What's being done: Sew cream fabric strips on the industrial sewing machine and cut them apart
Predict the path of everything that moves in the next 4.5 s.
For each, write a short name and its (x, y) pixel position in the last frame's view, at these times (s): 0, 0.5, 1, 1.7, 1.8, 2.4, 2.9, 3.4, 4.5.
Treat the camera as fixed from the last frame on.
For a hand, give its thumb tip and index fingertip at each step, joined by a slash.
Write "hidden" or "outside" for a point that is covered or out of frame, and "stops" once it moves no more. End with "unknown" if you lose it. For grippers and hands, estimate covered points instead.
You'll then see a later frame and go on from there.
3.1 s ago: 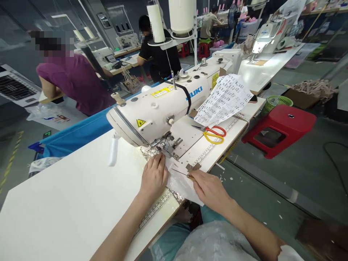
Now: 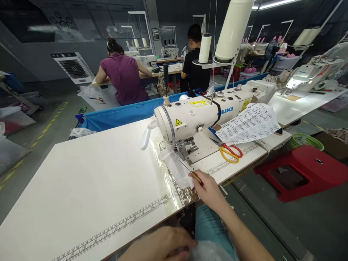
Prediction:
cream fabric strip: (178, 169) (180, 173) (185, 175) (174, 158) (172, 156) (169, 154) (168, 151) (166, 148) (164, 143)
wooden-handled awl: (195, 176) (195, 176) (197, 179) (209, 178) (209, 178) (209, 178) (206, 177) hidden hidden
left hand: (187, 254)/(200, 253) (173, 163)/(179, 158) (182, 172)/(184, 163) (182, 171)/(183, 161) (181, 172)/(183, 161) (182, 172)/(183, 162) (181, 169)/(182, 159) (177, 165)/(180, 156) (170, 156)/(175, 151)
right hand: (193, 177)/(189, 179) (189, 178)/(186, 176) (195, 180)/(194, 186) (204, 176)/(200, 178) (204, 177)/(200, 178) (203, 177)/(200, 177) (204, 177)/(202, 168) (183, 174)/(179, 171) (199, 161)/(194, 156)

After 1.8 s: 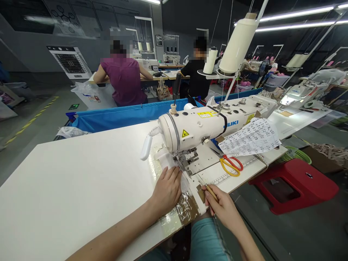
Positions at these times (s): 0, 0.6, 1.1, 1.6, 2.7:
cream fabric strip: (171, 165) (168, 163) (167, 160) (165, 156) (163, 150)
left hand: (180, 183)/(182, 171) (181, 184)/(183, 172) (180, 181)/(181, 169) (176, 176)/(179, 166) (169, 165)/(174, 160)
right hand: (205, 190)/(200, 191) (205, 191)/(200, 190) (205, 191)/(202, 180) (184, 187)/(178, 183) (200, 173)/(194, 166)

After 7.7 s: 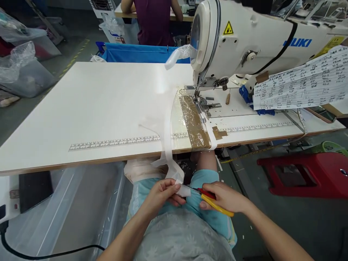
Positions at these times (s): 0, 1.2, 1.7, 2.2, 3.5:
cream fabric strip: (165, 127) (165, 127) (164, 118) (155, 139) (197, 186)
cream fabric strip: (177, 181) (181, 187) (185, 193) (195, 202) hidden
red and yellow scissors: (211, 199) (205, 201) hidden hidden (218, 194)
left hand: (184, 183)/(180, 190) (183, 151)/(180, 153) (169, 98)/(168, 100) (168, 106)/(164, 110) (197, 173)/(190, 181)
right hand: (198, 205)/(212, 198) (192, 199)/(199, 201) unknown

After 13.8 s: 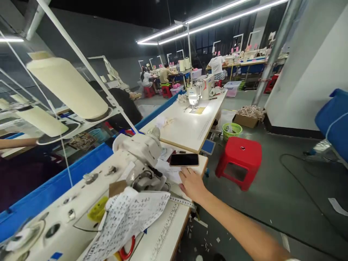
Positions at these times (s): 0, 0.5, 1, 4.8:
white paper slip: (171, 172) (206, 175) (224, 258) hidden
right hand: (183, 183)/(180, 177) (211, 173)/(202, 169) outside unknown

